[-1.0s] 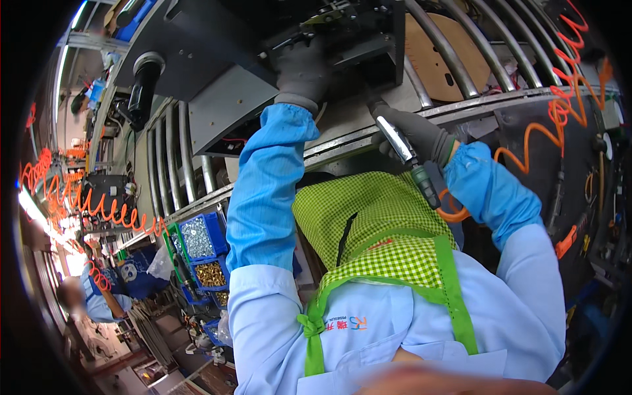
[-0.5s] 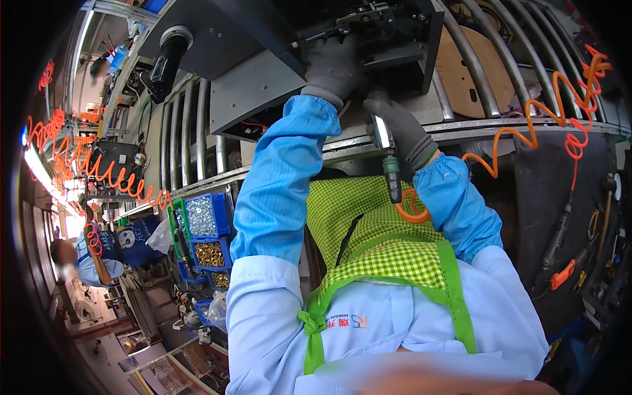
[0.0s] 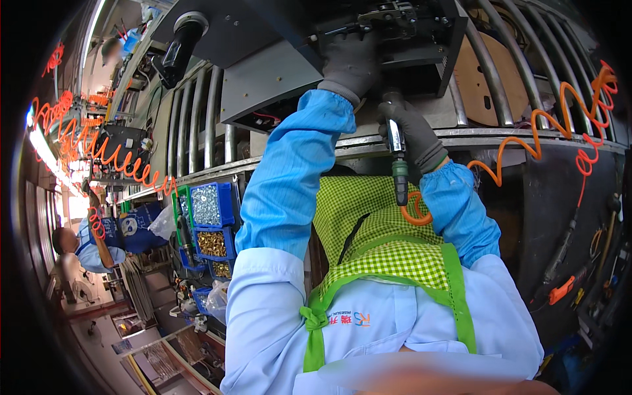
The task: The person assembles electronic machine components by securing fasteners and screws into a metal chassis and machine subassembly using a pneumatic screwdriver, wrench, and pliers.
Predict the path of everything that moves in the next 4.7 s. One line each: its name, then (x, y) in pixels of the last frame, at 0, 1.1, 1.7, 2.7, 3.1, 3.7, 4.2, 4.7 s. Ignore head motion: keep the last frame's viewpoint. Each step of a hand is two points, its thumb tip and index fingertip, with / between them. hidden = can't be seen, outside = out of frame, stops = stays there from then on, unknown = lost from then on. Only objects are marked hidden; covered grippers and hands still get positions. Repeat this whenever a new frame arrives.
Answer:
pneumatic screwdriver with orange hose: (397, 146) (408, 139) (414, 132) (393, 141) (399, 140) stops
silver open-end wrench: (238, 191) (238, 191) (238, 191) (237, 188) (243, 183) (333, 121) (383, 83) (377, 84)
left hand: (377, 55)/(372, 34) (385, 54)/(385, 39) (390, 48)/(388, 29) (242, 196)/(234, 194) (248, 185)/(237, 191) (335, 135)/(346, 125) (378, 53)/(390, 66) (376, 52)/(385, 69)
right hand: (384, 107)/(385, 108) (396, 98)/(390, 103) (398, 90)/(393, 99) (379, 99)/(380, 103) (385, 102)/(385, 104) (387, 100)/(385, 104) (391, 97)/(383, 102) (390, 96)/(384, 102)

